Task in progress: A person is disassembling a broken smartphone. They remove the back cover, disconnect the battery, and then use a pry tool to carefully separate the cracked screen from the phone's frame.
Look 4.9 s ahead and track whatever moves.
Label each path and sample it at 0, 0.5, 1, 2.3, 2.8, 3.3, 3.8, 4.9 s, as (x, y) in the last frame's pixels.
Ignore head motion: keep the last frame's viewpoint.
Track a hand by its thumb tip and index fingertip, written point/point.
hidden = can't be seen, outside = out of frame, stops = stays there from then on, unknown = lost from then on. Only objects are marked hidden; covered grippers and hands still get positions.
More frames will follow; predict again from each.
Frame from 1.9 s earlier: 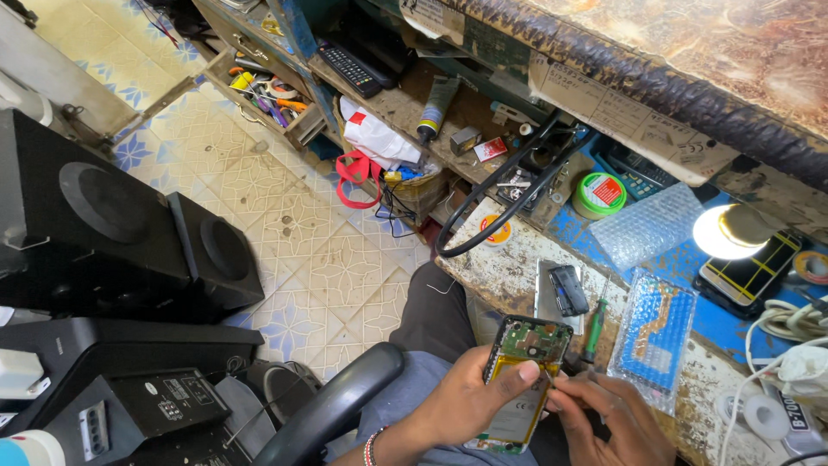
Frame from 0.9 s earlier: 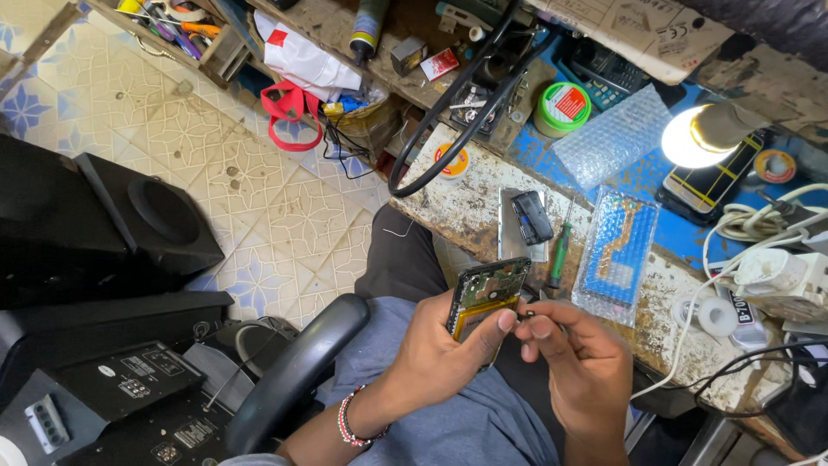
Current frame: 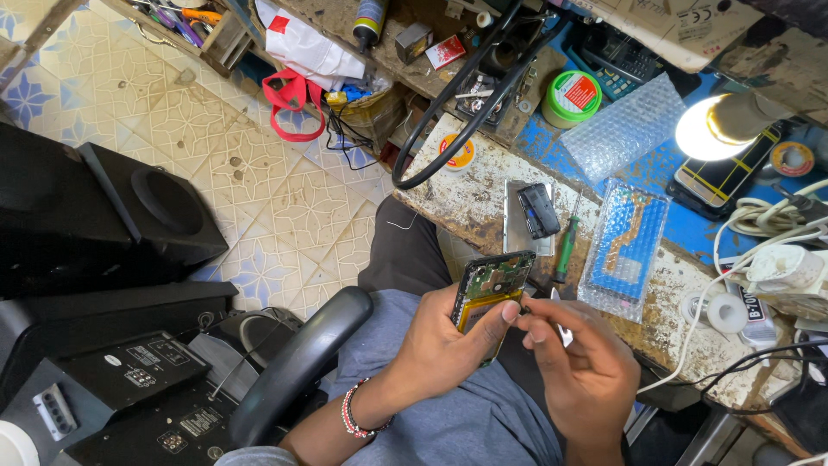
cracked smartphone with exposed battery: (492, 304) (490, 326) (494, 334) (513, 331) (515, 333) (509, 329) (492, 314) (448, 352)
left hand: (517, 313)/(504, 332) (490, 304)/(511, 325) (478, 295)/(524, 335) (499, 327)/(520, 301) (505, 325)/(514, 322) (495, 307)/(498, 316) (473, 284)/(496, 271) (393, 293)/(498, 289)
right hand: (536, 328)/(534, 310) (531, 342)/(537, 326) (568, 329)/(569, 320) (523, 333)/(539, 292) (521, 338)/(539, 293) (526, 333)/(533, 289) (499, 361)/(486, 352) (472, 384)/(444, 379)

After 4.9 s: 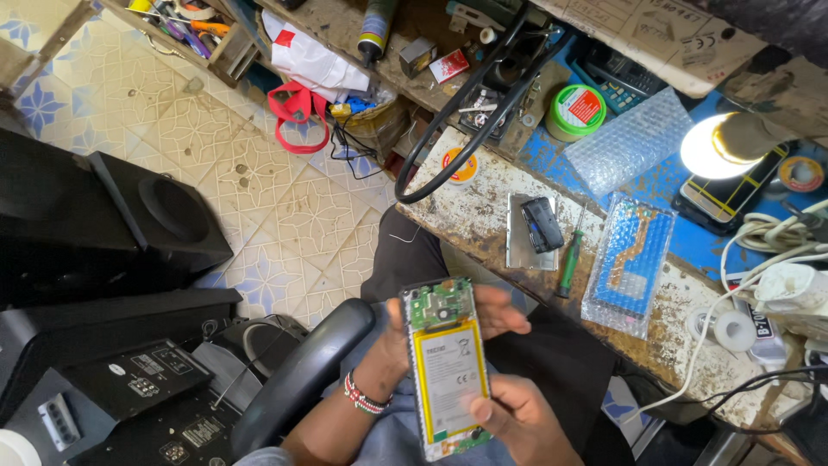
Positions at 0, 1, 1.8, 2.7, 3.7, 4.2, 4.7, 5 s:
cracked smartphone with exposed battery: (448, 368) (452, 321) (459, 336) (438, 326) (503, 333) (495, 330) (500, 337) (494, 354)
flat metal pry tool: hidden hidden hidden hidden (649, 367) (629, 374) (606, 382) (593, 387)
left hand: (392, 310)/(498, 305) (450, 270)/(454, 272) (471, 304)/(477, 294) (447, 299)/(447, 298) (524, 317)/(521, 328) (513, 320)/(514, 316) (518, 325)/(524, 331) (507, 329)/(513, 333)
right hand: (472, 400)/(444, 393) (498, 259)/(492, 247) (565, 280)/(576, 262) (624, 181)/(610, 158) (650, 414)/(640, 350) unknown

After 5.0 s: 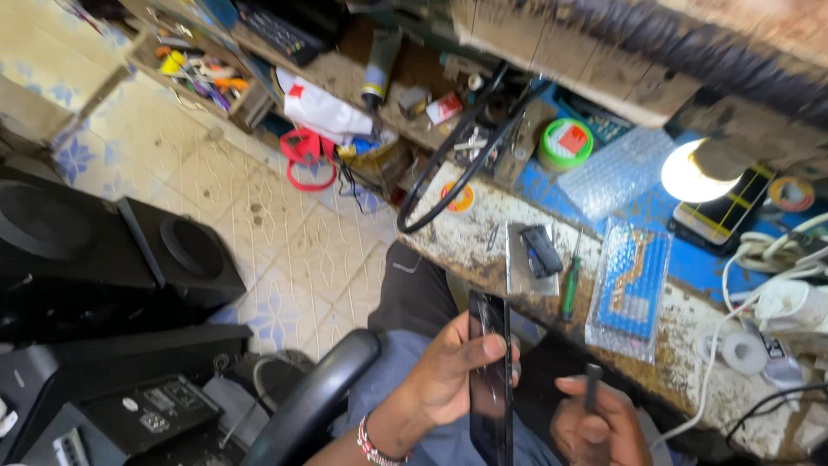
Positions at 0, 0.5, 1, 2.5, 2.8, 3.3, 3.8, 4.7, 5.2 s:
cracked smartphone with exposed battery: (490, 378) (484, 369) (493, 382) (496, 390) (507, 393) (497, 388) (466, 349) (471, 348) (516, 392)
flat metal pry tool: (591, 412) (580, 369) hidden (603, 417) (609, 416) (633, 422) (627, 414) (635, 417) (609, 424)
left hand: (502, 351)/(509, 357) (497, 348)/(505, 345) (505, 360)/(518, 359) (517, 363)/(515, 354) (526, 363)/(521, 356) (512, 352)/(494, 353) (476, 328)/(471, 319) (480, 330)/(476, 324) (546, 372)/(530, 358)
right hand: (589, 424)/(562, 388) (574, 386)/(546, 398) unknown

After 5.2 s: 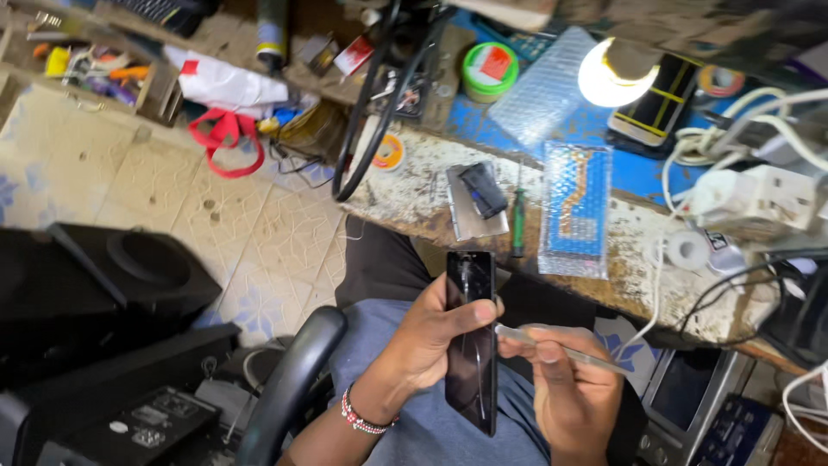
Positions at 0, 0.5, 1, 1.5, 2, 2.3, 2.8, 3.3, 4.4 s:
cracked smartphone with exposed battery: (471, 340) (471, 342) (468, 341) (467, 341) (467, 341) (466, 340) (466, 342) (466, 336) (455, 358)
flat metal pry tool: (563, 351) (573, 356) (571, 355) (570, 355) (570, 355) (570, 355) (567, 353) (563, 343) (577, 402)
left hand: (496, 315)/(481, 303) (496, 319)/(490, 306) (494, 320)/(485, 302) (492, 320)/(484, 302) (491, 319)/(482, 302) (491, 319)/(483, 302) (492, 317)/(484, 306) (491, 310)/(477, 298) (469, 348)/(481, 338)
right hand: (549, 354)/(534, 338) (549, 356)/(538, 340) (549, 357)/(537, 341) (548, 358)/(537, 340) (546, 358)/(538, 342) (547, 357)/(535, 340) (546, 352)/(533, 336) (543, 342)/(530, 325) (584, 424)/(567, 371)

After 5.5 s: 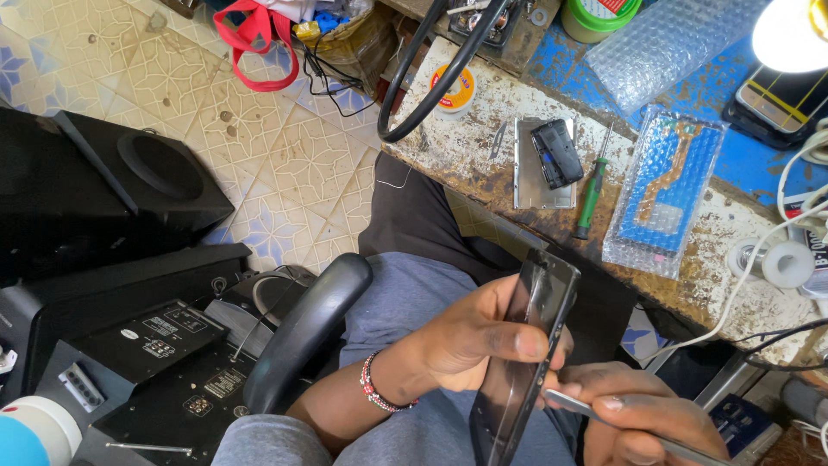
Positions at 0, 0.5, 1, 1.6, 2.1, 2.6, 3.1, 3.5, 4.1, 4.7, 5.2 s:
cracked smartphone with exposed battery: (523, 362) (520, 366) (522, 364) (518, 355) (510, 335) (512, 323) (509, 322) (508, 322) (508, 322) (510, 291) (490, 278)
flat metal pry tool: (637, 434) (650, 429) (672, 414) (685, 364) (658, 326) (651, 306) (646, 306) (644, 304) (644, 304) (683, 275) (692, 242)
left hand: (542, 355)/(554, 350) (534, 361)/(549, 375) (542, 359)/(553, 362) (550, 336)/(548, 324) (549, 311)/(534, 298) (549, 297)/(534, 278) (544, 294)/(530, 275) (545, 293)/(529, 279) (545, 294)/(533, 279) (524, 262)/(517, 260) (500, 246)/(490, 240)
right hand: (644, 440)/(611, 400) (634, 422)/(602, 400) (634, 390)/(602, 382) (623, 356)/(597, 347) (616, 330)/(595, 326) (610, 315)/(588, 309) (605, 311)/(581, 307) (602, 310)/(577, 304) (601, 311)/(581, 305) (692, 288)/(697, 280) (687, 316)/(725, 297)

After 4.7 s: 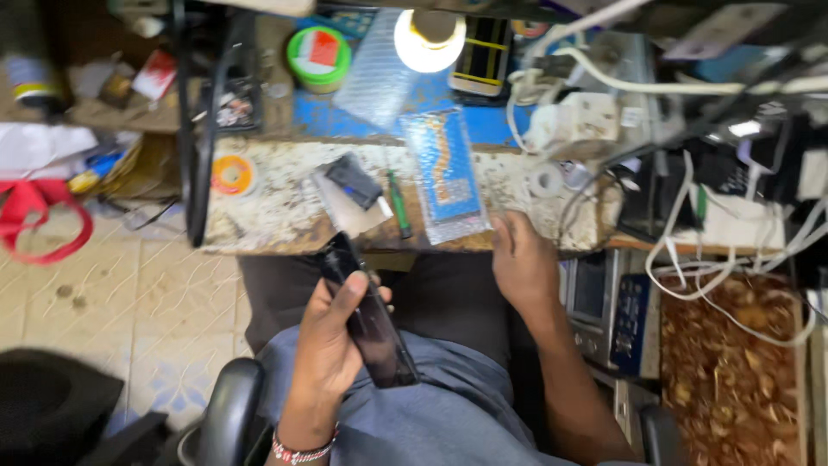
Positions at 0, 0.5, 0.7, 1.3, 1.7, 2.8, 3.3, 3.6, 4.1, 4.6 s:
cracked smartphone with exposed battery: (367, 312) (356, 309) (359, 305) (367, 297) (376, 297) stops
flat metal pry tool: (498, 223) (493, 196) stops
white charging cable: (683, 272) (683, 272) (683, 272) (683, 272) (683, 272) (683, 272) (683, 272) (683, 272) (714, 277) (708, 275)
left hand: (362, 284)/(362, 284) (345, 280)/(341, 278) (347, 273)/(348, 276) (356, 268)/(350, 273) (366, 267)/(359, 265) (367, 268)/(359, 270) (365, 268)/(355, 265) (364, 267)/(359, 267) (366, 270)/(360, 272) (367, 269)/(354, 262)
right hand: (497, 232)/(503, 222) (504, 253)/(517, 227) (528, 293)/(523, 285) (558, 298)/(561, 291) (558, 298)/(558, 293) (556, 294)/(553, 291) (564, 292)/(563, 289) (575, 290)/(593, 276) (673, 269)/(710, 262) (679, 253)/(684, 248)

